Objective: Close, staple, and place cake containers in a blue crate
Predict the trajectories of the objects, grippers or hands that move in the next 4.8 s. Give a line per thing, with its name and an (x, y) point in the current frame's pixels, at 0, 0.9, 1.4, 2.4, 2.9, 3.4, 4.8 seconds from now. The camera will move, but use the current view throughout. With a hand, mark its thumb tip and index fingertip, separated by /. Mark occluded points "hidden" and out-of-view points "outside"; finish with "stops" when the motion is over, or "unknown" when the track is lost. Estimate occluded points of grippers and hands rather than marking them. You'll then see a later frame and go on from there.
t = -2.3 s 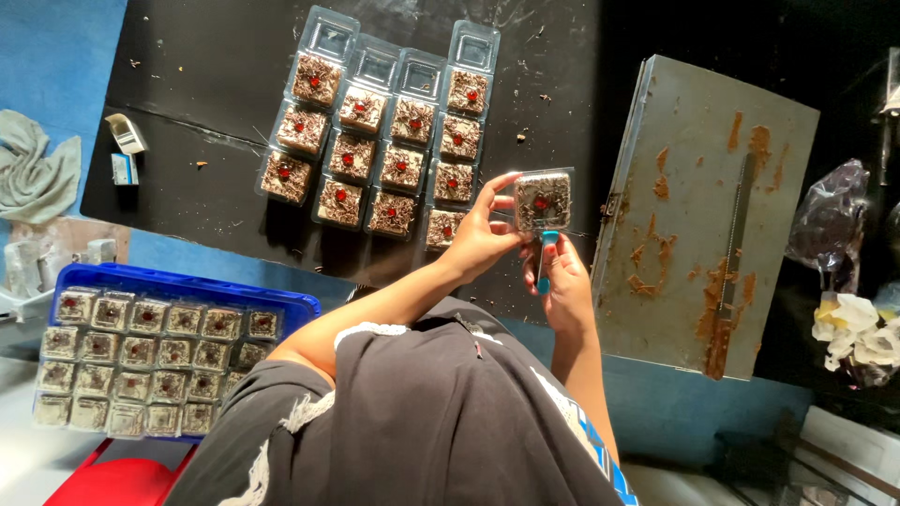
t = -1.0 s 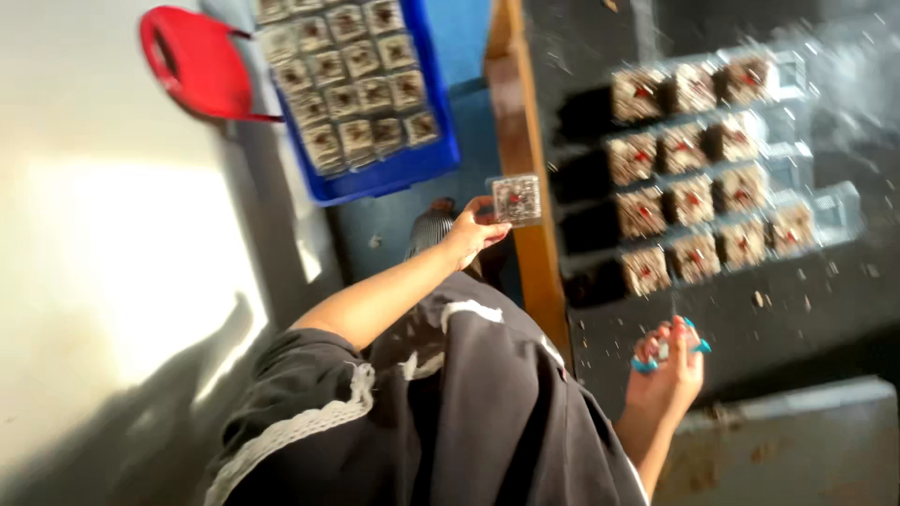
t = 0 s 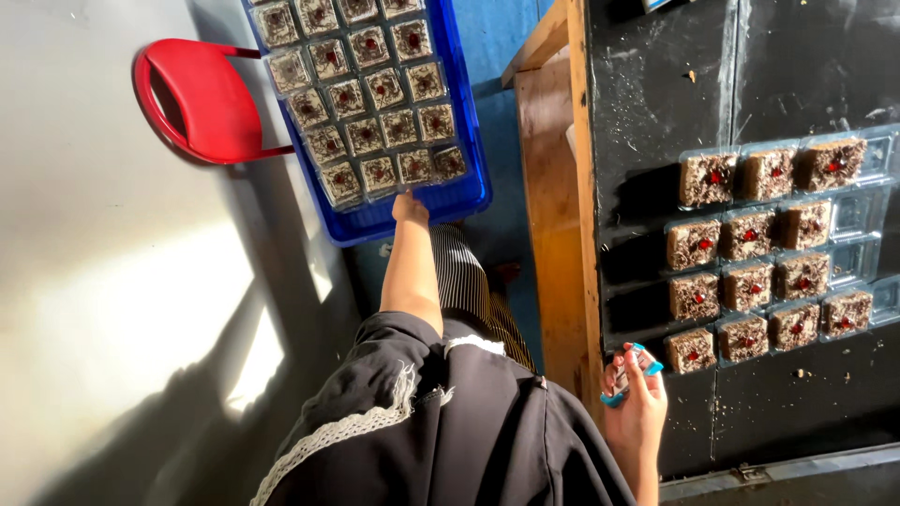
small blue stapler: (631, 375) outside (826, 502) outside outside outside outside
clear cake container: (847, 313) (847, 313) (880, 314) outside (851, 493) outside outside
left hand: (417, 220)/(417, 210) outside outside outside outside outside outside/(898, 494)
right hand: (631, 357)/(629, 350) outside (837, 486)/(838, 490) (852, 502)/(851, 489) outside/(819, 490) outside outside

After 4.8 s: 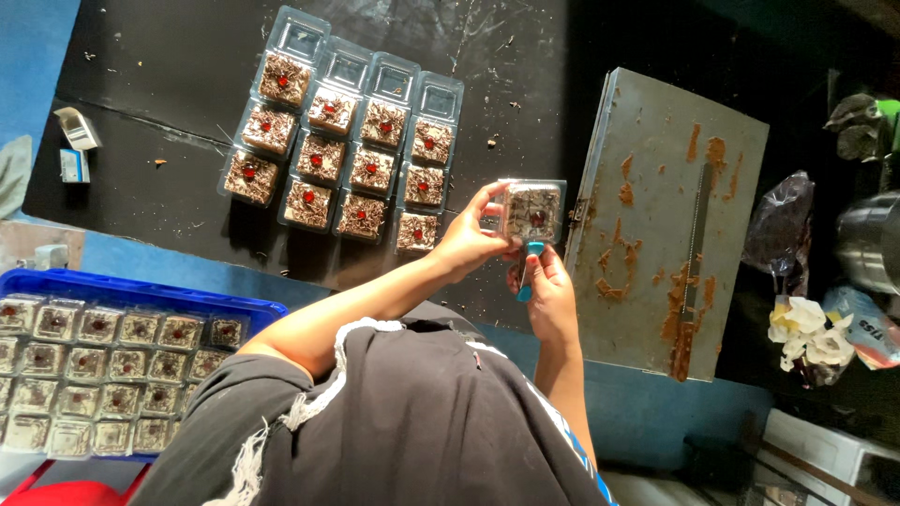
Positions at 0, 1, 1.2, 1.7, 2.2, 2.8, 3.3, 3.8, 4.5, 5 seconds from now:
small blue stapler: (529, 271) (519, 278) (516, 281) (515, 281) (494, 275) (280, 350) (216, 332) (184, 332) (185, 343) (210, 366)
clear cake container: (534, 211) (528, 229) (526, 232) (524, 225) (445, 235) (242, 343) (238, 326) (211, 336) stops
left hand: (525, 244)/(509, 184) (516, 260)/(517, 198) (516, 261)/(516, 202) (515, 258)/(505, 202) (442, 270)/(411, 222) (259, 346)/(247, 348) (247, 326)/(249, 331) (239, 335)/(250, 337) (267, 367)/(269, 371) (213, 406)/(206, 416)
right hand: (534, 257)/(525, 245) (527, 252)/(523, 253) (522, 252)/(521, 254) (528, 258)/(518, 263) (464, 261)/(467, 254) (257, 356)/(259, 355) (208, 346)/(212, 347) (183, 341)/(181, 324) (185, 352)/(179, 335) (210, 377)/(203, 370)

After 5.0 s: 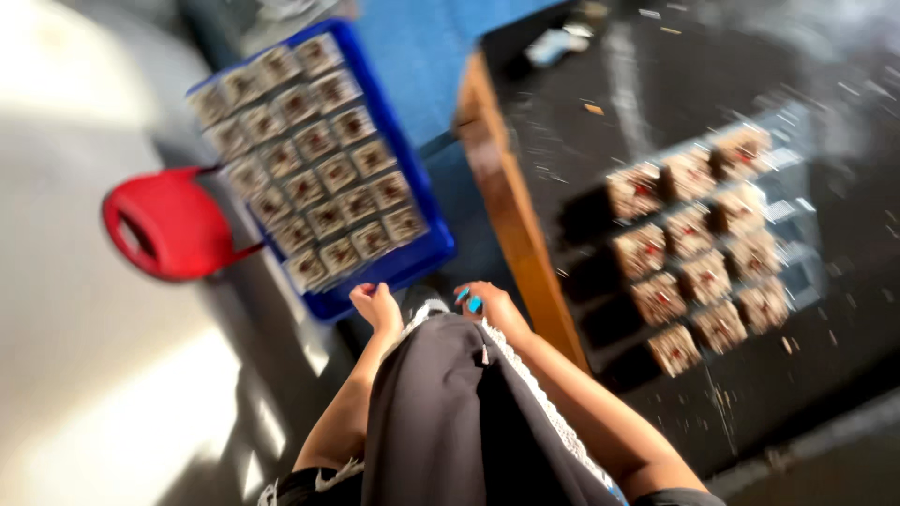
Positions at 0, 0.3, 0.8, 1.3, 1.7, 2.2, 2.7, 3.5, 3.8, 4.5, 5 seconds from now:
small blue stapler: (470, 301) (640, 421) (807, 498) (793, 349) (804, 350) (849, 394) outside outside outside outside outside
clear cake container: (764, 305) (764, 305) (764, 305) (764, 305) (773, 311) (822, 348) (810, 462) outside outside outside outside
left hand: (383, 289)/(371, 290) (517, 257)/(503, 253) (775, 410)/(775, 398) (767, 343)/(772, 334) (772, 334)/(775, 327) (807, 346)/(802, 343) (860, 461)/(852, 447) (870, 503)/(846, 494) (852, 492)/(833, 486) (827, 463)/(817, 469) (838, 466)/(827, 476)
right hand: (461, 308)/(462, 297) (627, 415)/(626, 405) (803, 468)/(812, 465) (788, 329)/(788, 329) (802, 334)/(802, 332) (850, 372)/(852, 372) (843, 489)/(846, 487) outside outside outside outside

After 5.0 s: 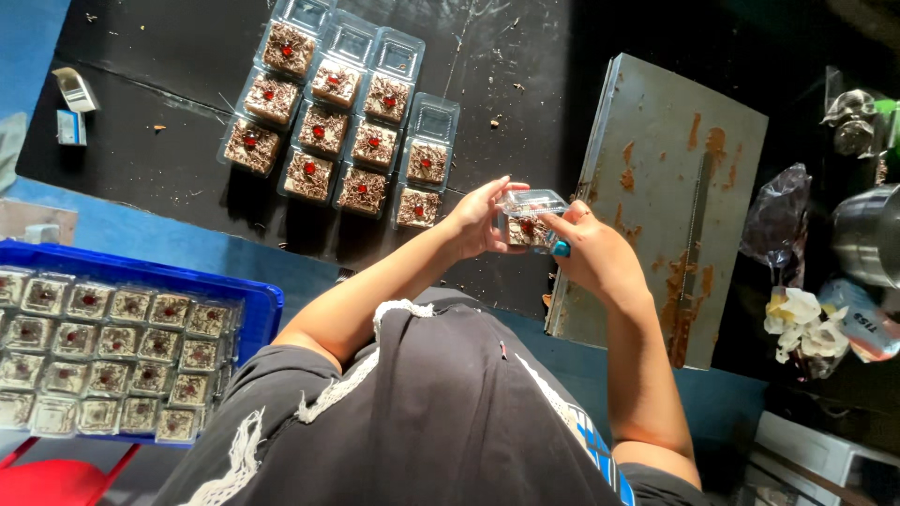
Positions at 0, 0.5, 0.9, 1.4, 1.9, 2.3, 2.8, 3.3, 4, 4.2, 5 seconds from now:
small blue stapler: (558, 243) (565, 247) (592, 258) (587, 258) (555, 269) (563, 267) (549, 266) (543, 271) (540, 276) (537, 278) (339, 295)
clear cake container: (530, 221) (530, 214) (537, 211) (552, 207) (555, 201) (566, 206) (563, 211) (559, 223) (561, 233) (552, 218) (261, 330)
left hand: (505, 177)/(525, 187) (514, 175)/(524, 181) (535, 224)/(530, 177) (534, 242)/(531, 183) (541, 235)/(528, 177) (549, 241)/(539, 185) (547, 245)/(539, 189) (544, 249)/(546, 189) (542, 260)/(554, 200) (538, 248)/(533, 191) (325, 315)/(283, 292)
right hand: (562, 252)/(538, 220) (565, 258)/(545, 212) (583, 223)/(571, 231) (570, 235)/(571, 236) (553, 258)/(545, 240) (570, 257)/(552, 244) (552, 254)/(546, 247) (551, 251)/(539, 256) (546, 254)/(543, 263) (544, 259)/(538, 261) (314, 300)/(316, 299)

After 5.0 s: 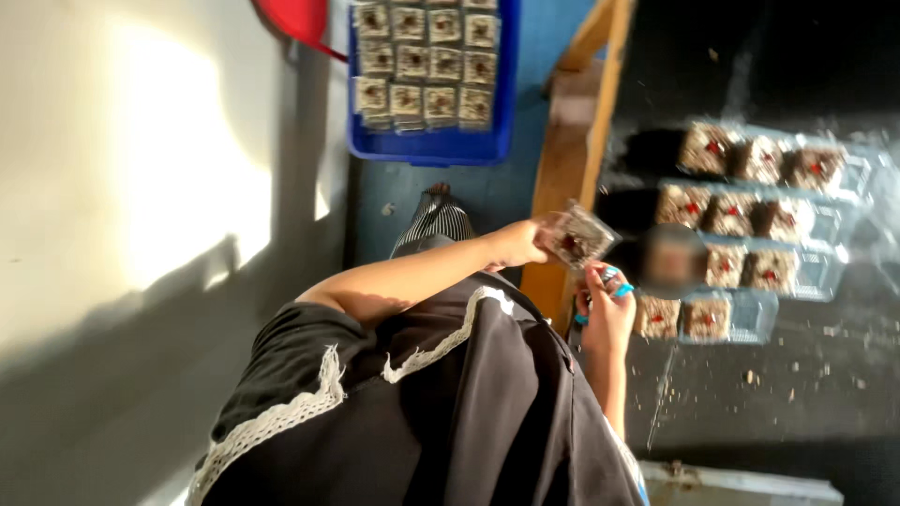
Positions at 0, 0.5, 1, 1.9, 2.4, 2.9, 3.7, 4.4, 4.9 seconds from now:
small blue stapler: (602, 292) (504, 185) (493, 175) (486, 178) (518, 212) (646, 419) (788, 317) (784, 310) (785, 337)
clear cake container: (578, 238) (387, 139) (390, 136) (377, 108) (377, 102) (487, 178) hidden hidden hidden
clear cake container: (771, 270) (771, 270) (771, 270) (771, 270) (771, 270) (771, 270) (771, 270) (769, 271) (784, 295)
left hand: (556, 264)/(572, 219) (398, 161)/(389, 157) (390, 145)/(380, 149) (406, 133)/(362, 126) (399, 112)/(354, 115) (734, 139)/(751, 127) (832, 255)/(838, 258) (821, 243)/(823, 253) (795, 261)/(799, 268)
right hand: (593, 268)/(590, 267) (492, 165)/(488, 173) (483, 160)/(477, 170) (473, 170)/(468, 178) (507, 199)/(499, 208) (657, 393)/(647, 385) (781, 303)/(780, 304) (776, 294)/(776, 296) (798, 320)/(796, 321)

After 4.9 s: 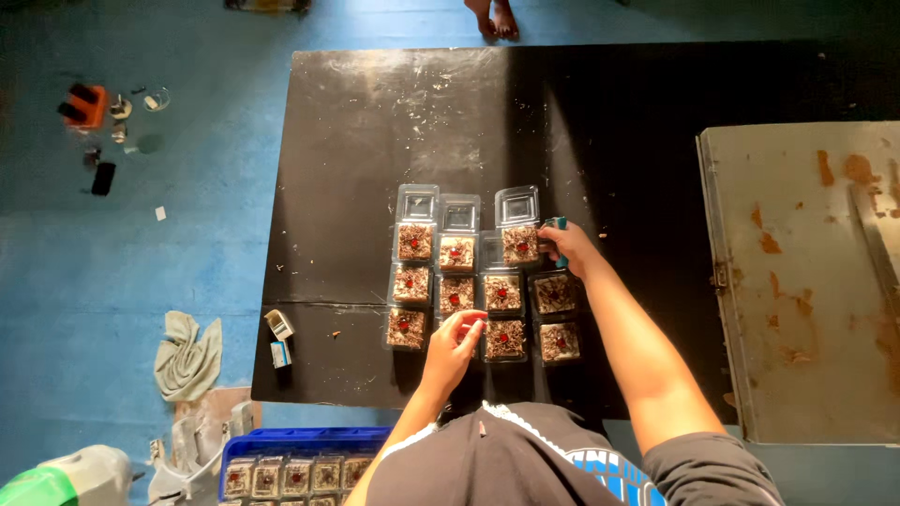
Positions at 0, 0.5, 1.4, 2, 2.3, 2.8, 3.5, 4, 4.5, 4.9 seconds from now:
small blue stapler: (557, 239) (662, 309) (784, 333) (760, 365) (760, 364) (749, 365) (748, 381) (626, 387) outside outside
clear cake container: (519, 243) (607, 311) (717, 296) (728, 295) (737, 303) (738, 312) (724, 320) (565, 389) outside outside
left hand: (482, 324)/(488, 315) (544, 262)/(583, 261) (729, 325)/(687, 272) (730, 332)/(683, 274) (737, 339)/(699, 278) (741, 349)/(711, 287) (729, 349)/(686, 292) (594, 411)/(533, 380) outside outside
right hand: (539, 233)/(541, 231) (631, 297)/(632, 292) (750, 315)/(749, 313) (764, 358)/(732, 330) (768, 351)/(736, 340) (752, 344)/(735, 345) (764, 354)/(738, 358) (600, 395)/(601, 390) outside outside

